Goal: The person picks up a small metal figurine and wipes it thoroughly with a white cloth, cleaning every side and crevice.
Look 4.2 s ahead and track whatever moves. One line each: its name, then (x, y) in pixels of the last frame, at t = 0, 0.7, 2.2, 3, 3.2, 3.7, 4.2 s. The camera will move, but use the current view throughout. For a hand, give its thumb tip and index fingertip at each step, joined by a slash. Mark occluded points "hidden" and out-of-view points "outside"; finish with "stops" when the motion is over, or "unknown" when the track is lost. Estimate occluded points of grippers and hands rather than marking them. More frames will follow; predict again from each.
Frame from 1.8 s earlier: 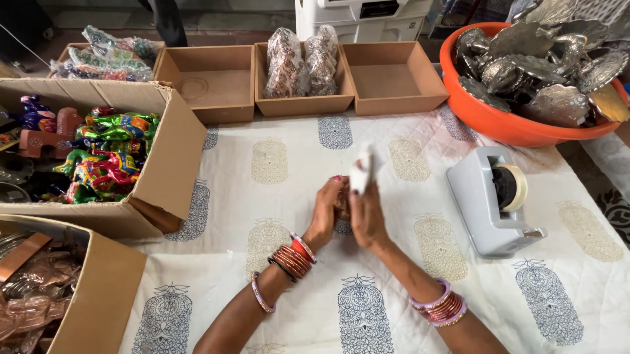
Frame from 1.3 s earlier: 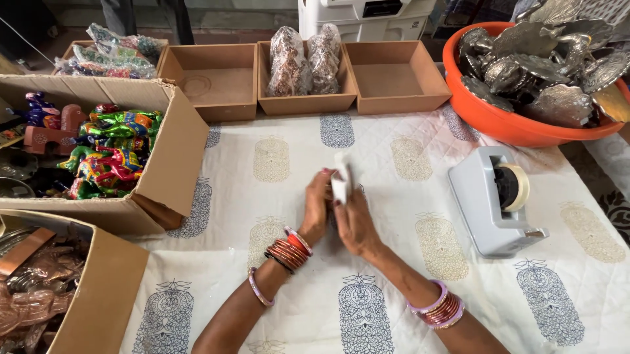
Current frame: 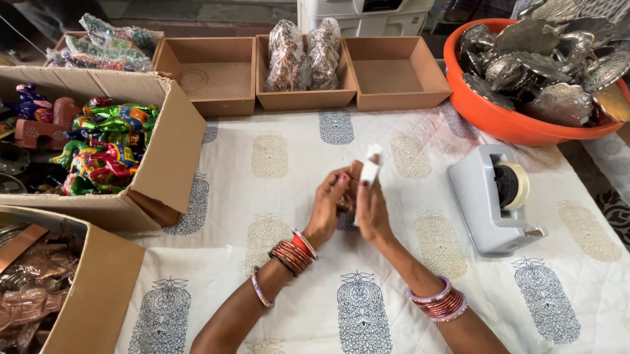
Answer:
small copper figurine: (349, 190) (354, 190) (326, 171) (358, 196) (346, 187) (355, 201) (352, 195)
white cloth: (370, 169) (376, 167) (336, 186) (377, 172) (364, 172) (372, 171) (373, 171)
left hand: (344, 179)/(354, 173) (348, 181)/(357, 172) (322, 171)/(324, 161) (355, 188)/(360, 178) (339, 174)/(351, 170) (358, 188)/(361, 182) (351, 183)/(354, 179)
right hand: (362, 187)/(352, 162) (370, 179)/(377, 157) (333, 212)/(334, 182) (370, 180)/(360, 178) (359, 186)/(364, 162) (375, 175)/(382, 152) (359, 186)/(369, 166)

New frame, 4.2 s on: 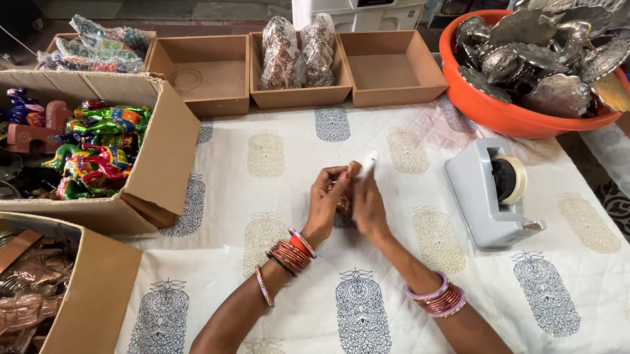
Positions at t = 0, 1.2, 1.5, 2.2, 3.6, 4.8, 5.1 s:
small copper figurine: (346, 190) (342, 191) (339, 187) (336, 185) (343, 180) (352, 185) (332, 175)
white cloth: (367, 165) (358, 182) (354, 185) (354, 180) (360, 172) (358, 203) (347, 181)
left hand: (346, 178)/(348, 173) (339, 170)/(343, 171) (336, 169)/(338, 168) (334, 169)/(335, 165) (345, 185)/(343, 170) (352, 189)/(341, 162) (333, 175)/(318, 158)
right hand: (353, 181)/(363, 160) (367, 181)/(356, 155) (362, 185)/(352, 168) (366, 184)/(350, 171) (357, 185)/(364, 161) (368, 181)/(355, 176) (353, 189)/(345, 178)

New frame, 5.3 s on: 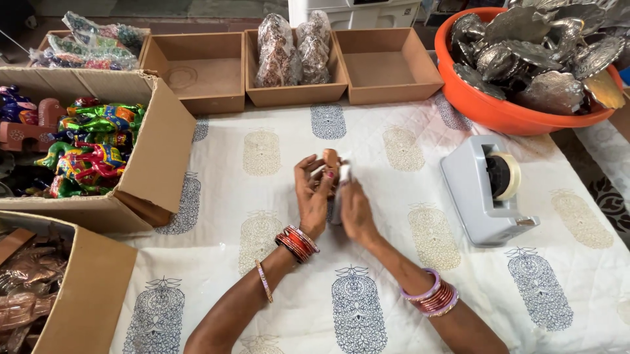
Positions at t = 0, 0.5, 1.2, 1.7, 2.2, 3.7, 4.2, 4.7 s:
small copper figurine: (330, 173) (336, 178) (345, 185) (334, 178) (353, 177) (359, 182) hidden hidden
white cloth: (342, 187) (349, 192) (357, 168) (346, 179) (360, 168) (360, 159) (353, 168) (341, 170)
left hand: (330, 173)/(315, 156) (325, 169)/(324, 157) (343, 174)/(348, 165) (330, 168)/(345, 166) (351, 183)/(349, 160) (353, 186)/(357, 166) (341, 180)/(361, 201) (329, 177)/(345, 192)
right hand: (343, 185)/(343, 166) (359, 181)/(344, 173) (362, 176)/(347, 181) (348, 190)/(345, 166) (361, 180)/(363, 159) (379, 176)/(371, 155) (358, 183)/(368, 148) (336, 195)/(342, 161)

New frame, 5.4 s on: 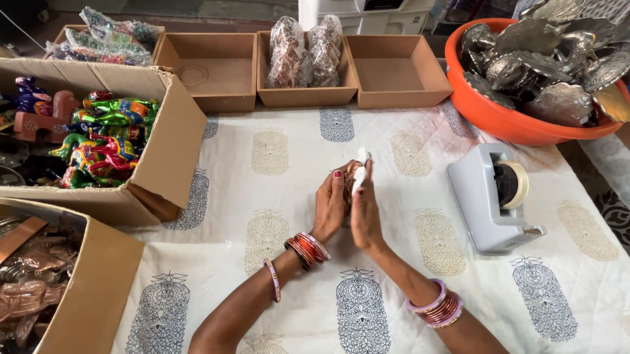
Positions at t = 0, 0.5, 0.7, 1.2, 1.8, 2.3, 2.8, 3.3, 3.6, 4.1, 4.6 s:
small copper figurine: (349, 183) (327, 170) (353, 191) (359, 190) (331, 181) (340, 179) (356, 188) (361, 206) (343, 196) (335, 183) (347, 182)
white cloth: (360, 174) (336, 187) (370, 174) (587, 268) (343, 178) (355, 183) (368, 173) (379, 166) (348, 174) (341, 184) (356, 187)
left hand: (338, 172)/(352, 167) (313, 166)/(326, 157) (337, 173)/(354, 174) (348, 170)/(361, 171) (326, 175)/(336, 168) (337, 178)/(339, 163) (353, 187)/(352, 174) (352, 185)/(370, 185) (330, 177)/(353, 182) (321, 173)/(340, 169) (345, 182)/(349, 175)
right hand: (356, 190)/(363, 162) (331, 211)/(338, 176) (381, 175)/(386, 153) (545, 231)/(527, 202) (326, 200)/(345, 160) (349, 193)/(355, 170) (374, 188)/(358, 186) (380, 183)/(388, 157) (348, 204)/(348, 174) (348, 210)/(346, 181) (363, 200)/(363, 179)

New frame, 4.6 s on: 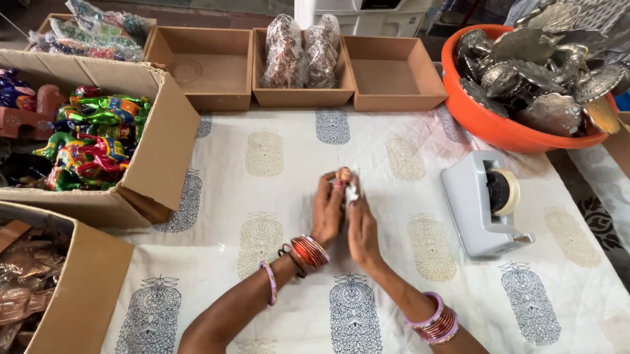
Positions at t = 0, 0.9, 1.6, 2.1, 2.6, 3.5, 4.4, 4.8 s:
small copper figurine: (343, 185) (329, 179) (349, 200) (336, 188) (328, 182) (341, 190) (340, 193) (320, 176)
white cloth: (352, 191) (341, 192) (365, 198) (352, 190) (349, 190) (361, 188) (351, 190) (334, 197)
left hand: (341, 185)/(345, 178) (318, 175)/(323, 169) (339, 190)/(347, 177) (330, 184)/(333, 168) (322, 182)/(323, 167) (334, 183)/(338, 171) (338, 184)/(340, 183) (308, 166)/(319, 168)
right hand: (359, 204)/(359, 182) (341, 211)/(341, 184) (374, 192)/(368, 176) (359, 198)/(360, 174) (348, 203)/(351, 175) (370, 197)/(369, 175) (353, 204)/(355, 175) (337, 218)/(336, 189)

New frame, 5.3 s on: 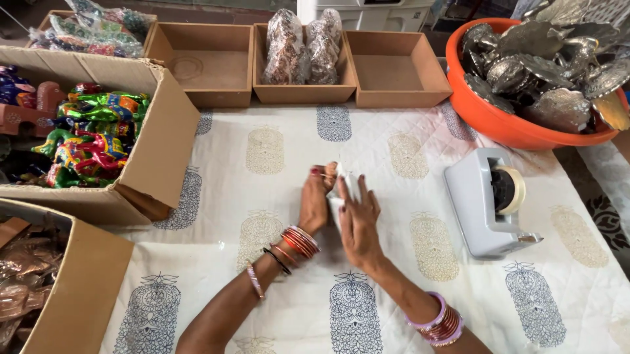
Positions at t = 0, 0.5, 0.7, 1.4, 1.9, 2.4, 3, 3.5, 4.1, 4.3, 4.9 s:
small copper figurine: (328, 178) (351, 205) (326, 170) (338, 181) (313, 173) (310, 180) (323, 181) (337, 180) (332, 182) (339, 192) (349, 193)
white cloth: (342, 195) (358, 182) (334, 185) (346, 181) (327, 189) (330, 190) (345, 191) (352, 193) (350, 197) (361, 195) (372, 203)
left hand: (318, 172)/(334, 184) (342, 189)/(353, 190) (316, 175)/(328, 175) (323, 180)/(334, 176) (302, 173)/(309, 170) (320, 173)/(311, 176) (330, 179)/(328, 174) (335, 180)/(343, 185) (341, 184)/(334, 173) (348, 191)/(334, 172) (360, 196)/(347, 184)
right hand: (349, 208)/(348, 178) (369, 193)/(371, 169) (334, 216)/(333, 189) (344, 203)/(348, 176) (324, 217)/(323, 187) (335, 210)/(335, 182) (349, 205)/(353, 178) (356, 204)/(366, 176) (365, 198)/(373, 173) (364, 191)/(378, 169) (386, 186)/(368, 182)

